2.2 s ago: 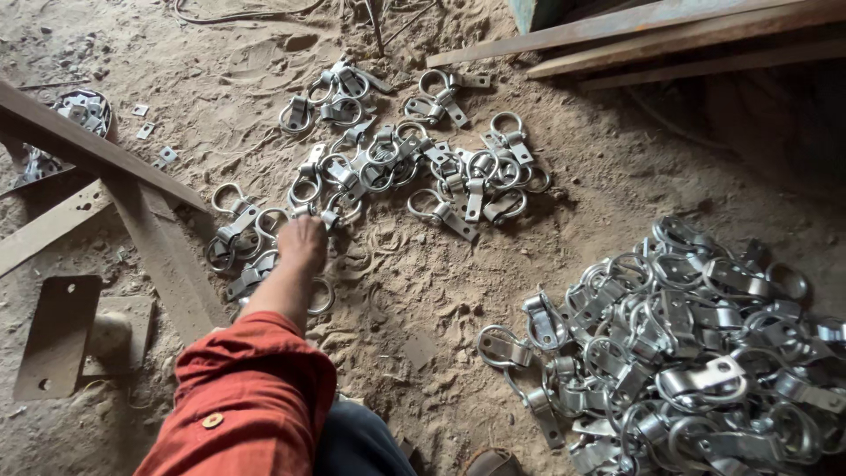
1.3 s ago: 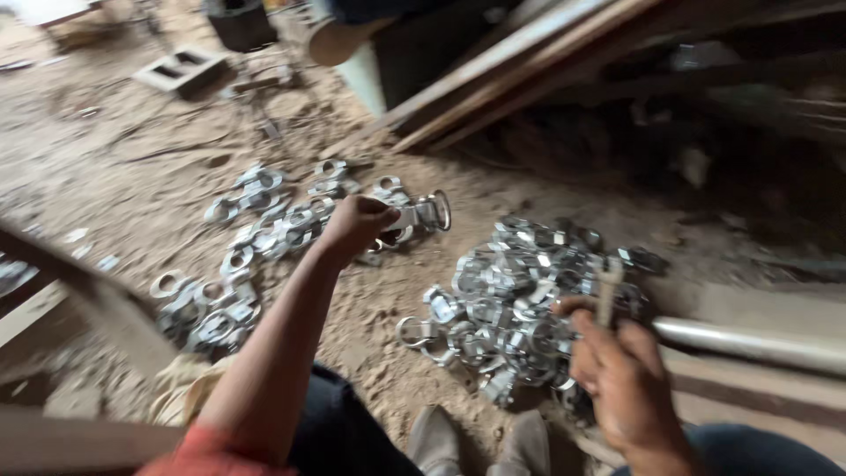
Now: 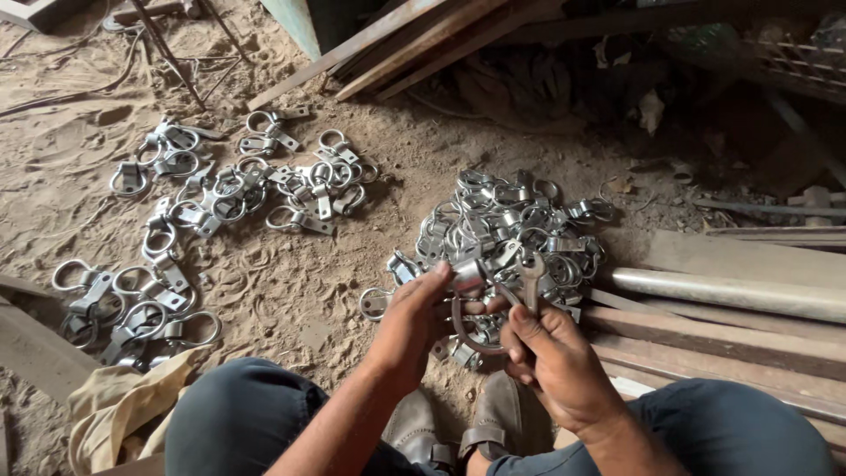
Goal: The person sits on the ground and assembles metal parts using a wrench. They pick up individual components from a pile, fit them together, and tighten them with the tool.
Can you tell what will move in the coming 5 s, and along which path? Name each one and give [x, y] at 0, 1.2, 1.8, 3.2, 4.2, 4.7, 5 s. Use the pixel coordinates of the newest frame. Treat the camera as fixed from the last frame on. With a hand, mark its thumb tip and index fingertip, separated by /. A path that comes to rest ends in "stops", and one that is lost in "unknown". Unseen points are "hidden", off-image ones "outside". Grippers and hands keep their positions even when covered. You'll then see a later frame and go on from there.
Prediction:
open-ended steel wrench: [530, 286] [467, 335] [510, 330] [492, 323] [514, 301] [497, 319] [496, 315]
metal ring with hinged bracket: [473, 304] [445, 294] [449, 287] [456, 308] [469, 331] [452, 346] [460, 343]
left hand: [439, 267]/[472, 282] [439, 272]/[457, 291] [428, 277]/[445, 263] [462, 280]/[469, 267] [455, 284]/[463, 254] [447, 277]/[482, 279] [462, 284]/[478, 285]
right hand: [518, 310]/[492, 318] [469, 361]/[469, 338] [497, 344]/[494, 321] [504, 325]/[483, 333] [526, 319]/[500, 315] [501, 337]/[498, 316] [501, 327]/[490, 334]

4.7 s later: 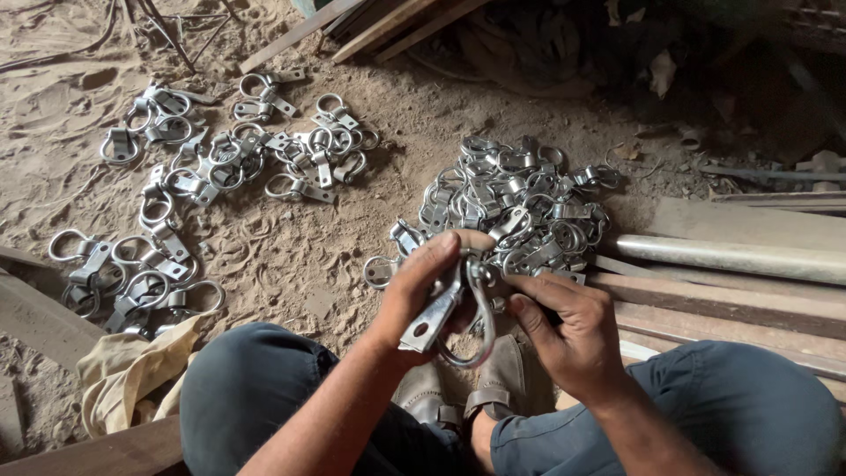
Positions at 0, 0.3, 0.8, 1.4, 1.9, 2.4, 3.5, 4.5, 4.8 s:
open-ended steel wrench: [502, 282] [500, 278] [493, 279] [534, 261] [554, 248] [536, 261] hidden [555, 231] [546, 232]
metal ring with hinged bracket: [456, 311] [464, 307] [468, 301] [480, 291] [496, 278] [470, 270] [448, 226] [495, 264] [468, 245]
left hand: [451, 239]/[487, 241] [466, 246]/[482, 248] [458, 241]/[477, 248] [434, 238]/[473, 234] [491, 303]/[487, 216] [428, 234]/[475, 255] [392, 220]/[458, 239] [473, 267]/[496, 203] [429, 214]/[461, 242]
right hand: [507, 300]/[503, 280] [506, 291]/[494, 298] [506, 294]/[482, 295] [512, 284]/[500, 296] [536, 270]/[523, 278] [512, 283]/[498, 277] [601, 302]/[574, 317] [545, 270]/[518, 262] [528, 276]/[508, 274]

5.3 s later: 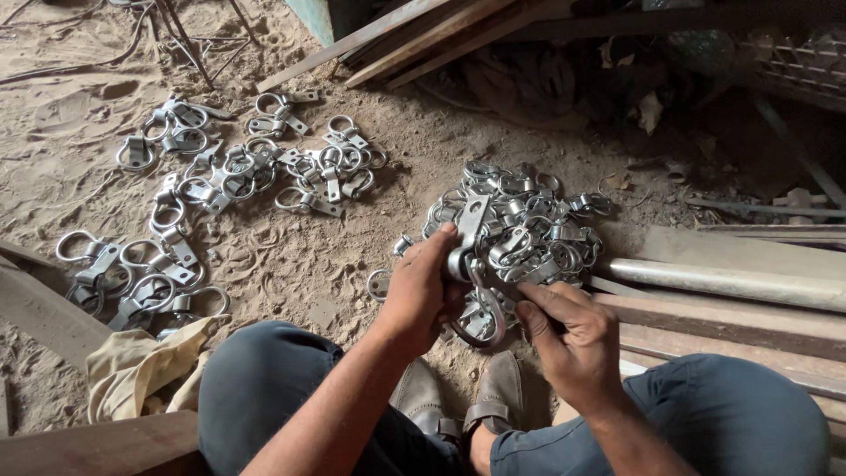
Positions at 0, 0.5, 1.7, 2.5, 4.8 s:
open-ended steel wrench: [505, 288] [473, 301] [503, 291] [599, 232] hidden
metal ring with hinged bracket: [471, 271] [456, 263] [482, 266] [420, 280] hidden
left hand: [444, 228]/[464, 261] [432, 239]/[451, 269] [457, 250]/[483, 230] [431, 282]/[424, 276] [148, 220]/[145, 225]
right hand: [519, 305]/[518, 287] [480, 324]/[470, 325] [507, 307]/[496, 321] [599, 254]/[584, 261] unknown

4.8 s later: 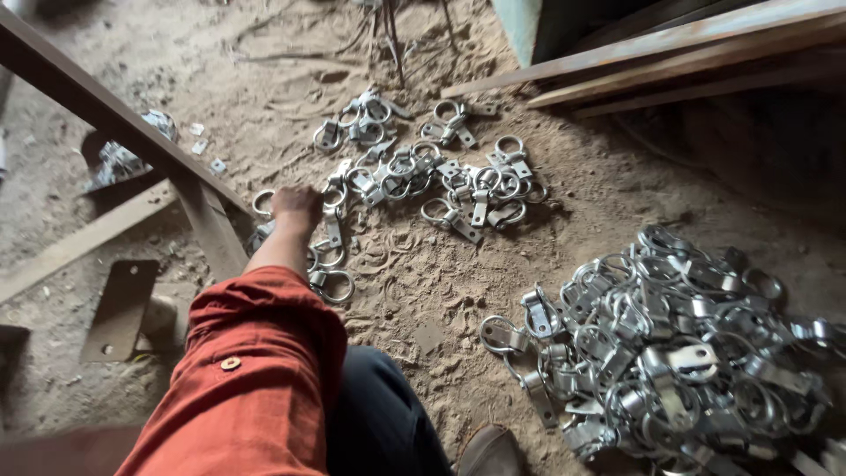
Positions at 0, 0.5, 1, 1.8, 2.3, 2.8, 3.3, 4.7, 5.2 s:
metal ring with hinged bracket: hidden hidden hidden outside outside outside outside [522, 397] [512, 384]
left hand: [313, 203]/[310, 206] [464, 212]/[450, 218] outside/[777, 445] outside outside/[676, 427] outside/[652, 416] [635, 407]/[660, 442] [570, 326]/[547, 312] [559, 324]/[538, 311]

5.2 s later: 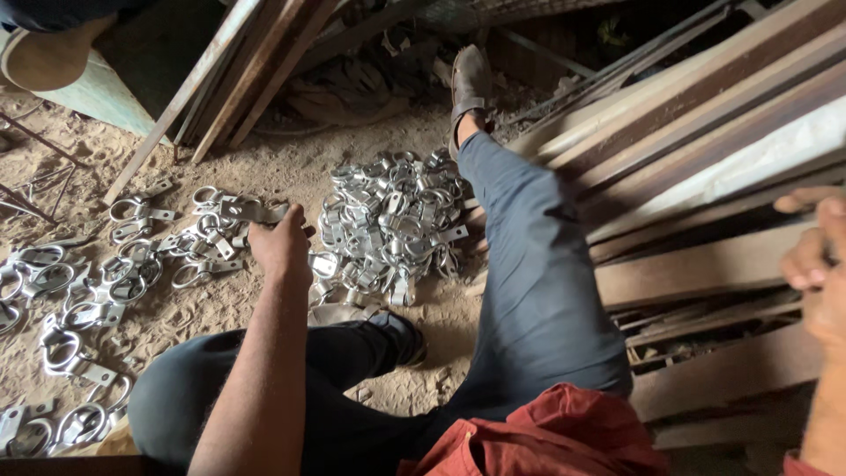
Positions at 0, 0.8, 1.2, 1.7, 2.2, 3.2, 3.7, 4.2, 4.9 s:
open-ended steel wrench: hidden [531, 199] [416, 225] [414, 241] [399, 230] [350, 322] [344, 332] [343, 336] [342, 327]
metal ring with hinged bracket: [264, 214] [280, 219] [307, 209] [351, 256] [383, 313] [330, 329] [328, 330] [329, 332] [336, 329]
left hand: [298, 209]/[287, 215] [313, 224]/[301, 226] [332, 210]/[323, 201] [363, 250]/[361, 246] [389, 297]/[376, 288] [289, 312]/[319, 315] [288, 313]/[319, 313] [295, 307]/[324, 314] [308, 306]/[330, 323]
right hand: [839, 210]/[797, 207] [536, 223]/[521, 231] [427, 237]/[411, 254] [419, 239]/[407, 250] [405, 229]/[390, 237] [361, 331]/[356, 318] [355, 342]/[348, 327] [353, 349]/[344, 328] [352, 337]/[335, 320]

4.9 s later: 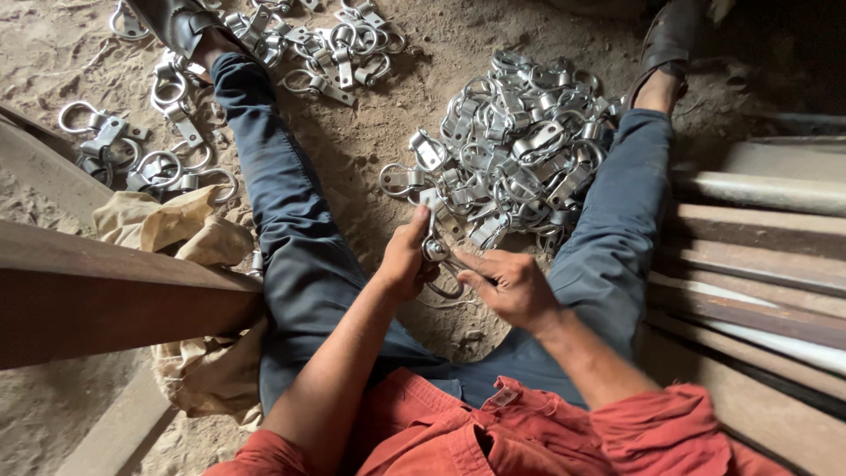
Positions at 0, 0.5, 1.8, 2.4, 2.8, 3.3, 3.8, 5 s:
open-ended steel wrench: [456, 262] [495, 238] [487, 229] [490, 231] [494, 229] [484, 233] [509, 222] [615, 319]
metal ring with hinged bracket: [438, 249] [425, 233] [451, 234] [453, 240] [459, 253] [446, 242] [432, 230] [435, 227]
left hand: [423, 209]/[435, 239] [410, 202]/[422, 227] [441, 224]/[453, 228] [454, 241]/[461, 223] [455, 242]/[458, 218] [434, 222]/[454, 222] [387, 203]/[439, 196] [386, 203]/[440, 196]
right hand: [461, 278]/[453, 251] [482, 250]/[485, 231] [493, 255]/[480, 255] [493, 252]/[477, 259] [494, 251]/[478, 258] [483, 256]/[469, 262] [519, 251]/[511, 259] [510, 276]/[504, 271]

